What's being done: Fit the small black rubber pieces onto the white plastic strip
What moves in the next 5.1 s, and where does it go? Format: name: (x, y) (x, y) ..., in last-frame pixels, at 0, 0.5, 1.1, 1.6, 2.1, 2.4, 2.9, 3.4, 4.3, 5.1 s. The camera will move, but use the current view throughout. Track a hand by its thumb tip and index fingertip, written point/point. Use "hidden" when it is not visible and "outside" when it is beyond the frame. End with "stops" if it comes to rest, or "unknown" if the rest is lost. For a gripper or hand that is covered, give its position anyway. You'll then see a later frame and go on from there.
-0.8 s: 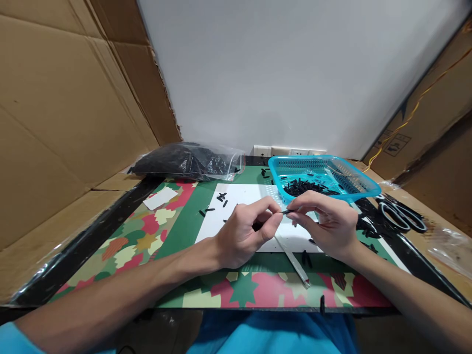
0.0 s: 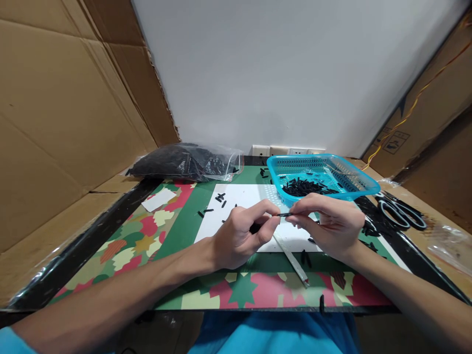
small black rubber piece: (285, 214) (298, 204) hidden hidden hidden hidden hidden hidden hidden hidden
small black rubber piece: hidden hidden hidden hidden (271, 225) (282, 216) (280, 208) stops
left hand: (279, 222)/(277, 227) (279, 219)/(274, 232) (278, 199)/(287, 216) (276, 196)/(287, 215) (276, 194)/(279, 215) (284, 206)/(274, 229) (279, 199)/(270, 222) (278, 201)/(270, 227) (278, 202)/(272, 228) (281, 201)/(271, 224)
right hand: (288, 217)/(292, 219) (306, 205)/(301, 211) (273, 236)/(270, 238) (269, 241)/(267, 247) (280, 220)/(276, 225) (285, 212)/(283, 215) (289, 210)/(285, 213) (289, 214)/(285, 215) stops

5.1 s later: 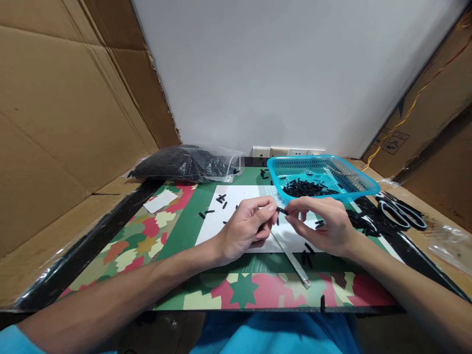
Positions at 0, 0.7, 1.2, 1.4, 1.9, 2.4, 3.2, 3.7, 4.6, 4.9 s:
white-handled craft knife: (290, 255) (290, 255) (290, 255) (290, 255) (300, 238) (341, 222) (323, 240) (324, 239) (325, 239) (326, 243)
small black rubber piece: (282, 210) (283, 209) (277, 202) (273, 195) (270, 193) (273, 197) stops
left hand: (281, 202)/(271, 224) (280, 203)/(277, 221) (279, 202)/(271, 215) (274, 194)/(271, 207) (272, 192)/(271, 206) (272, 198)/(274, 214) (274, 199)/(277, 214) (273, 200)/(277, 214) (273, 199)/(275, 214) (273, 200)/(273, 217)
right hand: (289, 216)/(287, 218) (290, 212)/(287, 214) (282, 217)/(285, 222) (275, 241)/(283, 235) (302, 244)/(287, 252) (308, 205)/(300, 206) (294, 219)/(289, 223) stops

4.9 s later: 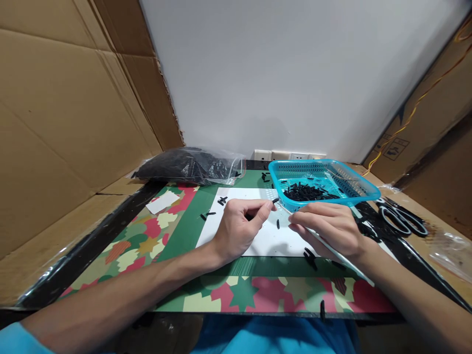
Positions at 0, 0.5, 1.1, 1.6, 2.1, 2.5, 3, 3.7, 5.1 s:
white-handled craft knife: (327, 247) (336, 255) (318, 268) (348, 240) (345, 241) (341, 242) (346, 245) (337, 244) (338, 243)
small black rubber piece: (275, 201) (281, 207) (281, 210) (276, 201) (278, 199) (277, 199) (283, 204) (280, 204) (275, 206)
left hand: (274, 203)/(274, 220) (279, 216)/(263, 237) (281, 213)/(273, 240) (277, 202)/(283, 217) (278, 203)/(283, 215) (278, 201)/(275, 218) (281, 209)/(281, 224) (282, 210)/(274, 234) (277, 208)/(268, 223)
right hand: (294, 223)/(289, 225) (292, 222)/(296, 230) (289, 225)/(294, 241) (294, 211)/(306, 226) (294, 218)/(301, 226) (292, 217)/(298, 224) (293, 215)/(299, 221) (291, 215)/(295, 223) (288, 221)/(296, 227)

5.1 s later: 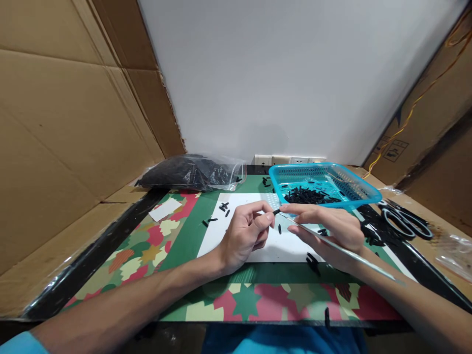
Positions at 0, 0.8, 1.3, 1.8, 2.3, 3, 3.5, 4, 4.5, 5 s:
white-handled craft knife: (339, 248) (325, 259) (340, 242) (355, 252) (283, 267) (278, 265) stops
small black rubber piece: (277, 211) (277, 211) (278, 205) (278, 206) (278, 203) (286, 215) (287, 215) hidden hidden hidden
left hand: (278, 213)/(270, 229) (282, 214)/(274, 226) (278, 206)/(269, 222) (276, 206)/(272, 217) (275, 209)/(275, 212) (282, 222)/(288, 222) (282, 222)/(286, 221) (281, 211)/(284, 224) (274, 203)/(286, 211) (281, 205)/(282, 226)
right hand: (289, 226)/(298, 232) (287, 230)/(289, 236) (294, 220)/(300, 224) (300, 220)/(302, 217) (282, 235)/(291, 243) (293, 217)/(292, 218) (294, 219)/(292, 222) (304, 204)/(305, 211) (275, 237)/(271, 237) (274, 231)/(272, 234)

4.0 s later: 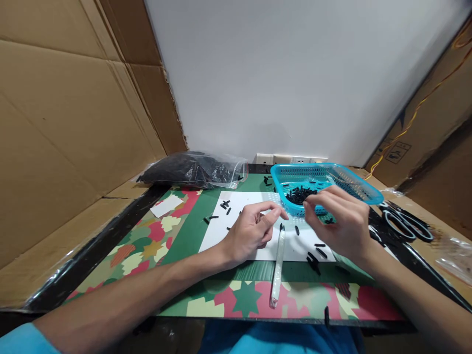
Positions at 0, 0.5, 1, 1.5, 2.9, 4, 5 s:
white-handled craft knife: (279, 264) (279, 264) (279, 264) (279, 264) (279, 264) (334, 270) (342, 201)
left hand: (283, 209)/(286, 223) (276, 201)/(287, 210) (283, 204)/(283, 224) (281, 204)/(274, 220) (278, 209)/(274, 222) (278, 206)/(275, 219) (283, 212)/(279, 226)
right hand: (307, 203)/(307, 211) (277, 235)/(272, 235) (276, 230)/(274, 232) (289, 207)/(289, 213) (290, 229)/(287, 234) (310, 237)/(300, 240) (302, 214)/(305, 211)

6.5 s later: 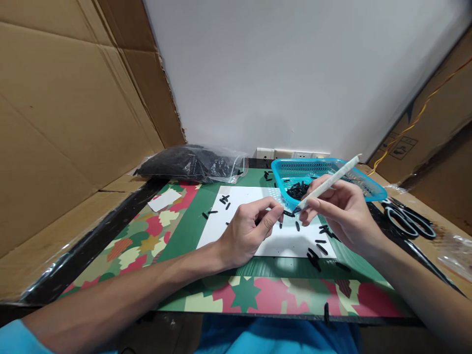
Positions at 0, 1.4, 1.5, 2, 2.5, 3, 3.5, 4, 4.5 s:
white-handled craft knife: (327, 184) (352, 241) (345, 254) (314, 267) (324, 255) (314, 254) (307, 258) (324, 257) (332, 237)
small black rubber piece: (288, 213) (280, 215) (280, 214) (275, 210) (276, 202) (273, 194) (274, 195) (275, 194) (276, 204)
left hand: (286, 208)/(279, 226) (284, 199)/(270, 220) (286, 198)/(271, 219) (280, 196)/(270, 215) (276, 194)/(269, 214) (271, 188)/(267, 204) (272, 190)/(269, 204) (272, 190)/(270, 205) (274, 193)/(271, 211)
right hand: (308, 202)/(311, 201) (307, 230)/(310, 236) (308, 229)/(301, 238) (293, 233)/(294, 248) (303, 221)/(301, 237) (291, 230)/(286, 236) (285, 238)/(280, 240) (294, 231)/(286, 236) (299, 223)/(295, 226)

